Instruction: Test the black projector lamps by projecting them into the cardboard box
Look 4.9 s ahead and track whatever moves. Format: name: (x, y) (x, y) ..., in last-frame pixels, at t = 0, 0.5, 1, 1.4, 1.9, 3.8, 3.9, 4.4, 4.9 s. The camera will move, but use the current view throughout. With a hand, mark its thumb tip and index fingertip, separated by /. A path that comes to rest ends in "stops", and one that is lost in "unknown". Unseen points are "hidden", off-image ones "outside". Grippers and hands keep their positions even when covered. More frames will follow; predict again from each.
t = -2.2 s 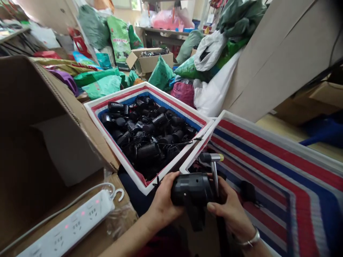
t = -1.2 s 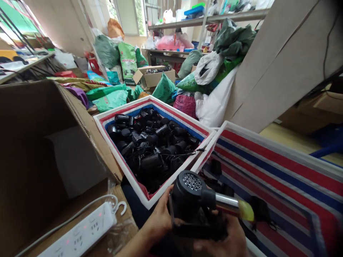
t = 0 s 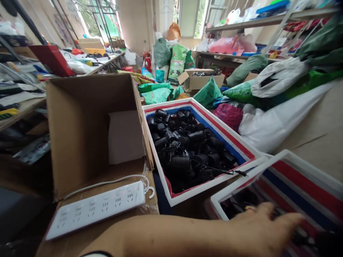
small mallet with yellow tip: (259, 221) (247, 212) (179, 182) hidden hidden hidden hidden hidden (161, 178)
black projector lamp: (180, 163) (180, 163) (180, 163) (179, 165) (164, 190) (107, 166) (107, 165) (93, 174) (96, 178)
left hand: outside/(304, 214) (174, 243)/(175, 213) (154, 228)/(156, 209) (145, 225)/(150, 207) (147, 197)/(151, 173) (46, 195)/(58, 189) (40, 197)/(55, 190) (54, 199)/(61, 194) (66, 195)/(74, 185)

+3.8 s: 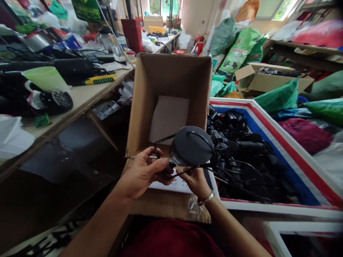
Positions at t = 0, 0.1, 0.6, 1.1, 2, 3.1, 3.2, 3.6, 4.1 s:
black projector lamp: (190, 148) (191, 148) (166, 149) (166, 151) (169, 154) (176, 158) (178, 157) (179, 160) (197, 176)
left hand: (172, 159)/(163, 155) (171, 160)/(163, 155) (153, 161)/(149, 157) (155, 160)/(153, 152) (154, 162)/(154, 153) (161, 165)/(157, 157) (164, 167)/(159, 160) (171, 175)/(171, 168) (183, 194)/(186, 176)
right hand: (177, 172)/(178, 168) (179, 168)/(178, 166) (186, 177)/(184, 176) (186, 183)/(182, 187) (187, 185)/(184, 185) (186, 182)/(184, 183) (188, 177)/(187, 179) (194, 184)/(200, 164) (208, 194)/(208, 169)

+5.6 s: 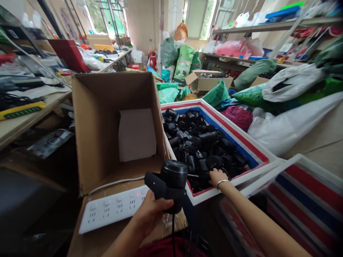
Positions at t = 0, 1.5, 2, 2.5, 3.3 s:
small mallet with yellow tip: hidden (301, 221) (302, 234) (210, 176) (202, 173)
black projector lamp: (173, 185) (244, 210) (246, 210) (201, 188) (208, 190)
left hand: (174, 203)/(176, 188) (248, 227)/(236, 203) (253, 227)/(236, 205) (193, 185)/(209, 198) (213, 210)/(198, 185)
right hand: (208, 164)/(206, 165) (317, 244)/(308, 218) (304, 248)/(297, 228) (215, 188)/(208, 178) (216, 198)/(226, 171)

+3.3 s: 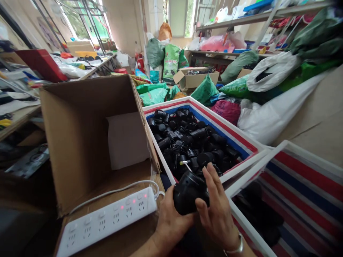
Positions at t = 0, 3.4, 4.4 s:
black projector lamp: hidden (151, 195) (146, 205)
left hand: (197, 213)/(182, 188) (134, 197)/(147, 180) (130, 227)/(136, 207)

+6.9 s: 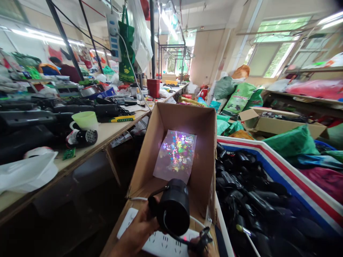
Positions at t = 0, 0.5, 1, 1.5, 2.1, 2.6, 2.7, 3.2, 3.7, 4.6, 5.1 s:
black projector lamp: (174, 206) (175, 208) (177, 211) (181, 214) (188, 217) outside outside outside outside hidden hidden
left hand: (164, 220)/(161, 207) (163, 220)/(162, 210) (165, 224)/(163, 210) (166, 226)/(164, 213) (172, 234)/(174, 227) outside outside outside outside outside (218, 256)/(212, 239)

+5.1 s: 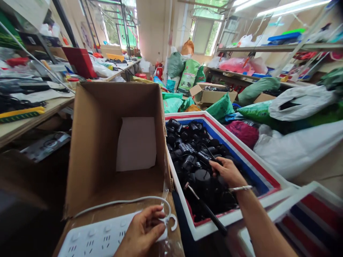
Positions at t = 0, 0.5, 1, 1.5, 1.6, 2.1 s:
black projector lamp: hidden (177, 206) (174, 216) (162, 237) (164, 231) (116, 205)
left hand: (165, 224)/(164, 209) (149, 186)/(173, 186) (162, 226)/(148, 187) (140, 237)/(145, 218) (144, 242)/(148, 222) (91, 225)/(88, 209)
right hand: (208, 160)/(211, 168) (276, 204)/(261, 187) (185, 249)/(187, 200) outside/(170, 216) (175, 256)/(169, 211) (201, 238)/(196, 236)

